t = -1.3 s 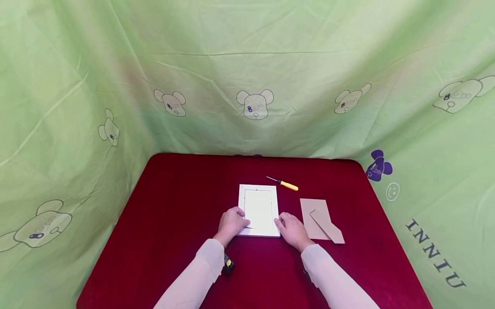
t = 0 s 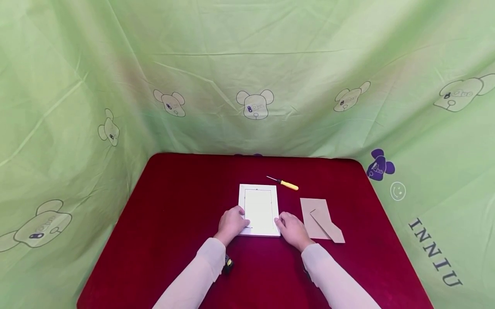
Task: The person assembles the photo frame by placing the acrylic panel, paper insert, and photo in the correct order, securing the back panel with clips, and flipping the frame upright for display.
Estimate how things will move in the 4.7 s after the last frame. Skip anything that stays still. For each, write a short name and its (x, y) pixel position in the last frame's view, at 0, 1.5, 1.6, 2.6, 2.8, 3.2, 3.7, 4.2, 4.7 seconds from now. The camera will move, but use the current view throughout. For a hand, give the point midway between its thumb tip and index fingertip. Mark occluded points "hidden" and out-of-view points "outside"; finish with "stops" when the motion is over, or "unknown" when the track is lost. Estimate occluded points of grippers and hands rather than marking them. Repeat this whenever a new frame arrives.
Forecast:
left hand: (251, 220) (251, 220) (251, 220) (247, 207) (246, 201) (244, 194) (244, 194) (244, 195) (244, 199)

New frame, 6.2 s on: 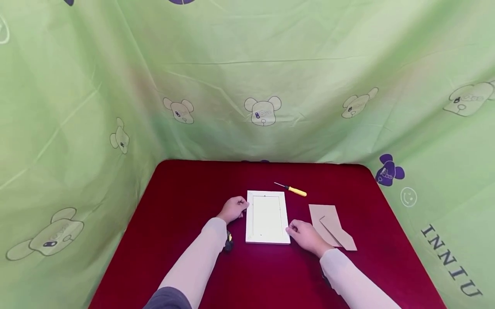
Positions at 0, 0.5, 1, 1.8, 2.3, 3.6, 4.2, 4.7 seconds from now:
right hand: (294, 233) (303, 240) (321, 231) (335, 225) (338, 221) (343, 229) stops

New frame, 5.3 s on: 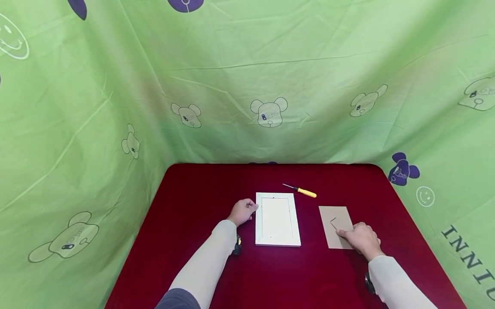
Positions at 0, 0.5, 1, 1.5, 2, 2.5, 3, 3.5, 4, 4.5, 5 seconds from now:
brown back panel with stand: (338, 227) (338, 227) (338, 227) (339, 228) (339, 227) (339, 228) (333, 225) (325, 223) (317, 222) (310, 221) (303, 220)
right hand: (353, 232) (354, 231) (356, 229) (360, 230) (361, 231) (361, 230) (356, 227) (347, 226) (338, 225) (331, 223) (324, 222)

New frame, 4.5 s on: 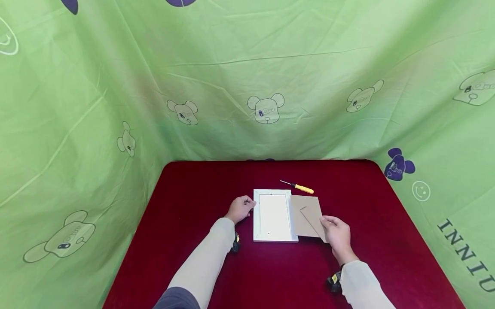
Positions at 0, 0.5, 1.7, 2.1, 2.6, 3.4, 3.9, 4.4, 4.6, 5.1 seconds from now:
brown back panel with stand: (307, 216) (300, 216) (285, 215) (281, 215) (279, 214) (276, 215) stops
right hand: (328, 218) (321, 218) (305, 216) (301, 214) (299, 215) (296, 215) (294, 214) (293, 214) (293, 213) (289, 214)

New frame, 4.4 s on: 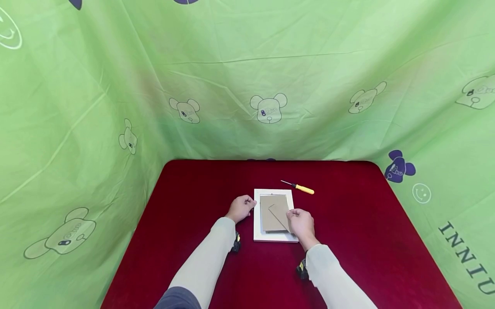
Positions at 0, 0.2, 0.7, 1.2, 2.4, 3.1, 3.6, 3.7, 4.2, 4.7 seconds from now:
right hand: (294, 214) (294, 213) (290, 214) (287, 219) stops

